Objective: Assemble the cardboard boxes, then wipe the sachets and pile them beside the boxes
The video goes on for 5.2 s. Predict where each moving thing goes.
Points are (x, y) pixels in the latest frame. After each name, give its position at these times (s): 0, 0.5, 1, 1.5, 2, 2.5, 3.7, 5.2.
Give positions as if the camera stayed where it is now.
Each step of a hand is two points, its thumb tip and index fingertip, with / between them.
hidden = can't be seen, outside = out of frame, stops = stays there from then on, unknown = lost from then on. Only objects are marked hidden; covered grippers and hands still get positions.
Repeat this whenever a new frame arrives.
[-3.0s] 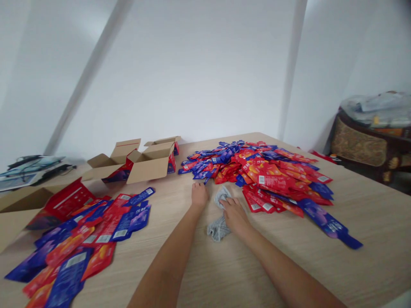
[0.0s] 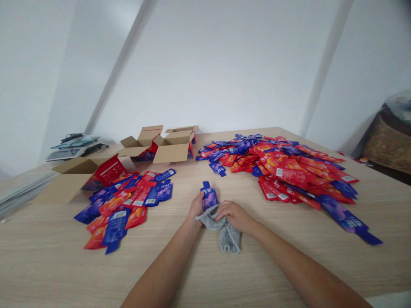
grey cloth: (222, 228) (228, 218) (229, 217) (228, 215) (238, 194) (225, 219) (229, 233) (237, 202)
blue sachet: (209, 198) (191, 191) (149, 184) (147, 186) (151, 191) stops
blue sachet: (218, 169) (218, 169) (218, 169) (218, 169) (223, 168) hidden (212, 191) (223, 195)
left hand: (204, 192)/(210, 191) (202, 199)/(206, 191) (162, 190)/(167, 183) (163, 188)/(165, 182) (229, 176)/(227, 170) (225, 217)/(229, 224) (207, 190)/(204, 187) (216, 192)/(220, 192)
right hand: (228, 216)/(215, 221) (235, 207)/(222, 208) (235, 208)/(222, 208) (232, 206)/(220, 203) (247, 191)/(240, 182) (227, 204)/(218, 197) (231, 217)/(222, 224) (243, 193)/(239, 186)

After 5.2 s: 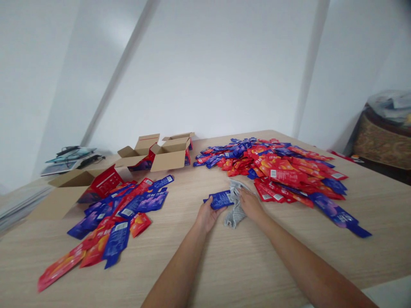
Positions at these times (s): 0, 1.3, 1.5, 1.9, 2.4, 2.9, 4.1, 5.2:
grey cloth: (235, 205) (227, 214) (226, 214) (221, 212) (222, 207) (239, 201) (213, 208) (230, 207)
blue sachet: (220, 199) (164, 190) (157, 186) (165, 191) stops
blue sachet: hidden hidden hidden hidden hidden (231, 184) (248, 184) (248, 184)
left hand: (214, 197)/(217, 196) (178, 194)/(178, 188) (170, 191)/(170, 186) (205, 171)/(201, 162) (215, 166)/(214, 159) (231, 203)/(224, 188) (220, 207)/(220, 202) (209, 202)/(213, 195)
right hand: (240, 197)/(236, 189) (231, 199)/(229, 195) (231, 199)/(228, 193) (224, 212)/(222, 192) (227, 207)/(220, 198) (250, 196)/(242, 186) (224, 211)/(213, 199) (240, 202)/(232, 204)

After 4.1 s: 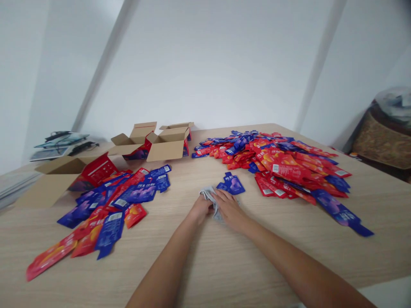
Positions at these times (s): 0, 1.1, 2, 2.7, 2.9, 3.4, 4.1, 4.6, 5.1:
grey cloth: (212, 202) (230, 201) (233, 185) (236, 183) (227, 186) (215, 220) (235, 182) (231, 190) (218, 190)
blue sachet: hidden (219, 186) (208, 195) (166, 188) (162, 191) (153, 197) stops
blue sachet: (232, 184) (232, 184) (232, 184) (232, 184) (242, 179) (222, 189) (225, 193) (223, 191) (216, 204)
left hand: (219, 201)/(219, 196) (208, 195)/(212, 188) (207, 192)/(201, 191) (184, 192)/(176, 189) unknown
right hand: (223, 205)/(212, 192) (240, 196)/(232, 198) (241, 197)/(233, 186) (239, 193)/(238, 183) (232, 198)/(229, 188) (228, 209)/(218, 217) (238, 195)/(233, 184) (240, 191)/(229, 182) (230, 201)/(219, 191)

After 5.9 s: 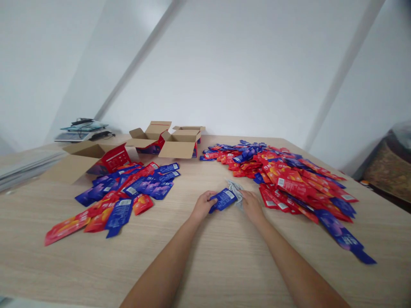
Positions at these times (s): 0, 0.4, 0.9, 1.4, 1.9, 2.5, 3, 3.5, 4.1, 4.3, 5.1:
grey cloth: (236, 194) (236, 202) (238, 207) (220, 196) (236, 191) (236, 190) (234, 189) (236, 189) (225, 188) (228, 191) (227, 193)
blue sachet: (223, 199) (223, 201) (224, 204) (214, 209) (197, 186) (168, 183) (170, 185) stops
red sachet: hidden hidden hidden hidden hidden hidden (228, 159) (223, 164) (225, 205) (228, 204) (205, 186)
left hand: (219, 200)/(218, 194) (222, 202)/(221, 195) (224, 204)/(223, 198) (220, 202)/(220, 201) (195, 193)/(194, 182) (188, 187)/(185, 181) (239, 176)/(235, 165) (229, 181)/(229, 175) (230, 209)/(228, 197) (230, 210)/(230, 198) (203, 188)/(205, 187)
right hand: (243, 198)/(236, 190) (234, 193)/(232, 188) (234, 194)/(234, 201) (224, 205)/(218, 196) (242, 200)/(235, 192) (240, 200)/(234, 193) (237, 199)/(232, 193) (241, 198)/(236, 192) (234, 197)/(227, 187) (234, 199)/(227, 192) (239, 199)/(232, 193)

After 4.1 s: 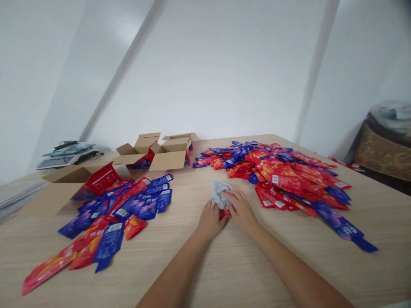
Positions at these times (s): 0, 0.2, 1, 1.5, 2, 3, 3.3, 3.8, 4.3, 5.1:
grey cloth: (221, 194) (224, 197) (224, 199) (210, 210) (232, 191) (227, 209) (238, 208) (239, 213) (242, 212) (232, 224)
red sachet: (223, 212) (226, 211) (201, 195) (223, 203) (220, 212) (217, 202) (226, 206) (226, 214) (230, 210) (225, 212)
left hand: (229, 216)/(225, 203) (229, 217)/(227, 204) (198, 198)/(200, 196) (218, 213)/(219, 205) (217, 212)/(219, 205) (222, 209)/(217, 197) (233, 216)/(226, 201) (233, 222)/(230, 204) (233, 223)/(231, 199) (229, 209)/(233, 209)
right hand: (231, 203)/(223, 194) (232, 204)/(224, 197) (237, 204)/(229, 198) (221, 217)/(212, 205) (239, 199)/(233, 191) (225, 205)/(222, 198) (234, 199)/(232, 194) (234, 199)/(234, 194) (238, 196)/(238, 197) (228, 203)/(229, 198)

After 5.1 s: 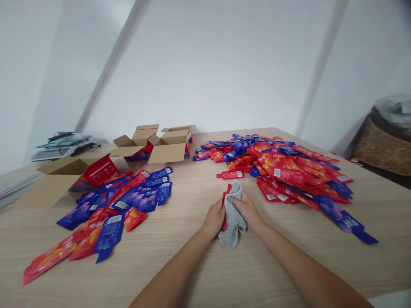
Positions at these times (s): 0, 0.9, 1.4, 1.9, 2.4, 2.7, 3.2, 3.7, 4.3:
grey cloth: (233, 217) (230, 217) (229, 219) (225, 217) (227, 218) (229, 209) (232, 202) (222, 210) (236, 203)
red sachet: (226, 205) (219, 197) (215, 196) (211, 192) (156, 191) stops
red sachet: (231, 175) (231, 175) (231, 175) (231, 175) (231, 175) (231, 175) (232, 178) (216, 189) (234, 204)
left hand: (230, 202)/(234, 202) (218, 193)/(223, 197) (215, 192)/(221, 198) (213, 192)/(218, 195) (176, 185)/(179, 189) (215, 185)/(212, 178) (226, 182)/(229, 176) (220, 198)/(217, 194) (236, 204)/(239, 204)
right hand: (229, 196)/(229, 191) (225, 197)/(221, 198) (224, 199)/(222, 202) (223, 199)/(221, 194) (224, 199)/(222, 197) (232, 191)/(233, 190) (239, 187)/(235, 184) (222, 199)/(220, 191) (237, 185)/(236, 185)

